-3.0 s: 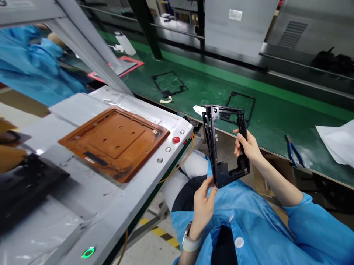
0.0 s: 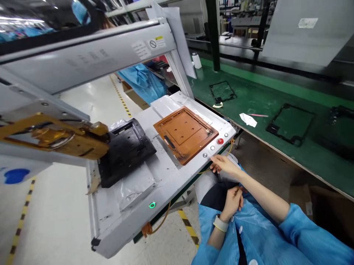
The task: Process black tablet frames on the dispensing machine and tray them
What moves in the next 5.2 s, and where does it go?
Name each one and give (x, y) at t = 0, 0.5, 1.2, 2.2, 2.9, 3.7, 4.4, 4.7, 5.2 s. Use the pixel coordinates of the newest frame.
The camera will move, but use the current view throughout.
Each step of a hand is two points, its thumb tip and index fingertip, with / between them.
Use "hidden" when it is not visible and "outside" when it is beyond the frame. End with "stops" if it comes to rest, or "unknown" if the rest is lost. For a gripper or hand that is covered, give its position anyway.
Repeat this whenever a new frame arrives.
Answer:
black tablet frame: (125, 151) (125, 151) (125, 151) (125, 151) (125, 151) (127, 174) (132, 170) (184, 151) (192, 164)
left hand: (243, 186)/(245, 194) (244, 186)/(245, 195) (242, 187)/(245, 195) (245, 188)/(251, 196) (165, 158)/(168, 160) (127, 143)/(131, 147) (98, 146)/(108, 150) (106, 145)/(112, 141) (164, 143)/(154, 123)
right hand: (207, 155)/(212, 163) (210, 147)/(211, 161) (209, 146)/(210, 162) (213, 147)/(213, 159) (211, 149)/(214, 160) (150, 188)/(151, 185) (155, 179)/(153, 180) (206, 176)/(203, 177) (223, 188)/(215, 192)

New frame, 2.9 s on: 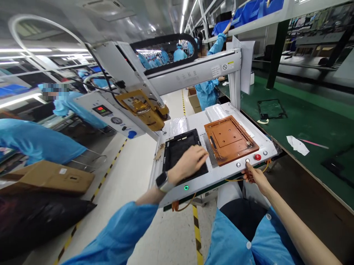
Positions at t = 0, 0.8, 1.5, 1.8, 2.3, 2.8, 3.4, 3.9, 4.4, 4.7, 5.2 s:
black tablet frame: (184, 155) (180, 158) (184, 156) (226, 155) (233, 170) (229, 173) (230, 179) (229, 177) (230, 179) (228, 181) (227, 181)
left hand: (208, 155)/(208, 158) (189, 135)/(189, 139) (176, 132)/(179, 137) (179, 133)/(183, 131) (217, 144)/(213, 127) (216, 146)/(213, 130) (216, 144)/(212, 131) (214, 142)/(211, 130) (215, 141)/(212, 131) (212, 139)/(211, 130) (208, 137)/(210, 131)
right hand: (245, 162)/(244, 175) (192, 174)/(192, 173) (196, 169)/(194, 169) (238, 185)/(236, 185) (256, 205)/(249, 205) (256, 214)/(245, 211) (255, 220)/(243, 216) (255, 220)/(244, 220) (251, 223)/(245, 219) (245, 226)/(242, 222) (237, 229)/(234, 226)

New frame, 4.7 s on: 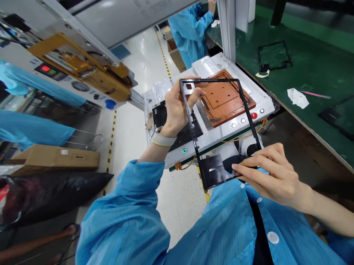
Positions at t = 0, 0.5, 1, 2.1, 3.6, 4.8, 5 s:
black tablet frame: (220, 132) (218, 134) (218, 133) (216, 135) (345, 45) stops
black tablet frame: (340, 118) (340, 118) (340, 118) (340, 118) (340, 118) outside outside
right hand: (239, 171)/(236, 168) (231, 173)/(228, 171) (231, 175)/(227, 172) (236, 169)/(230, 165) (336, 78)/(335, 79) (353, 136)/(346, 131) outside

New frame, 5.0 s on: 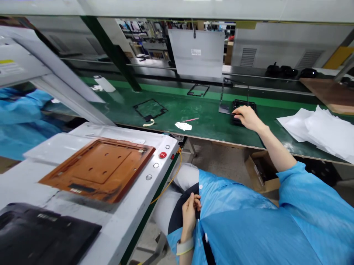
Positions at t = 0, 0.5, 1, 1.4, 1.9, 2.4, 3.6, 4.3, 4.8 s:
black tablet frame: (150, 110) (150, 110) (145, 107) (167, 107) (145, 103) (103, 95) hidden hidden hidden
left hand: (193, 194)/(199, 198) (193, 191)/(202, 197) (186, 192)/(199, 197) (187, 192)/(199, 197) (194, 188)/(204, 195) (96, 163)/(117, 174) unknown
right hand: (233, 116)/(230, 116) (221, 118)/(220, 119) (157, 117)/(153, 116) (166, 116)/(166, 117) (166, 128)/(165, 130) (134, 127)/(121, 132) unknown

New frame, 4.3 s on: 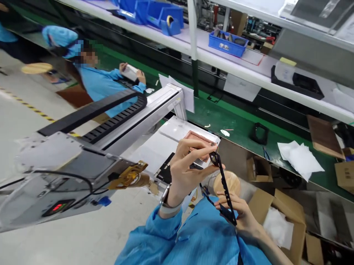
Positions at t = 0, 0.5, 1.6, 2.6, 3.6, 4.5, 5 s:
black tablet frame: (220, 188) outside hidden outside (74, 74) (128, 80) (130, 83)
left hand: (223, 165)/(218, 148) outside unknown
right hand: (221, 218)/(216, 212) outside outside outside (75, 97)/(80, 99) (126, 97)/(128, 98) (127, 97)/(130, 100)

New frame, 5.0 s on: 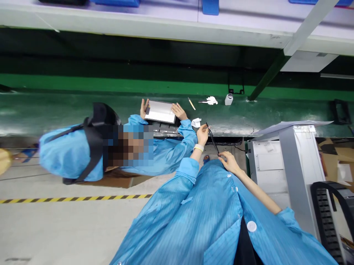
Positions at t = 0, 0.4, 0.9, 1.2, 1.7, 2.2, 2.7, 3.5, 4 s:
black tablet frame: (213, 140) (228, 147) (241, 152) (242, 153) (240, 153) (238, 153) (236, 154) (239, 156) (234, 155)
left hand: (208, 126)/(207, 125) (213, 139)/(213, 140) (224, 146)/(224, 146) (226, 146)/(226, 147) (226, 147)/(226, 148) (225, 148)/(225, 148) (225, 148)/(225, 148) (228, 145)/(227, 145) (233, 128)/(232, 119)
right hand: (219, 157)/(218, 157) (239, 151)/(237, 152) (255, 158)/(253, 158) (256, 159)/(254, 160) (253, 161)/(251, 161) (251, 161)/(249, 161) (250, 162)/(248, 162) (254, 171)/(252, 170) (233, 191)/(233, 187)

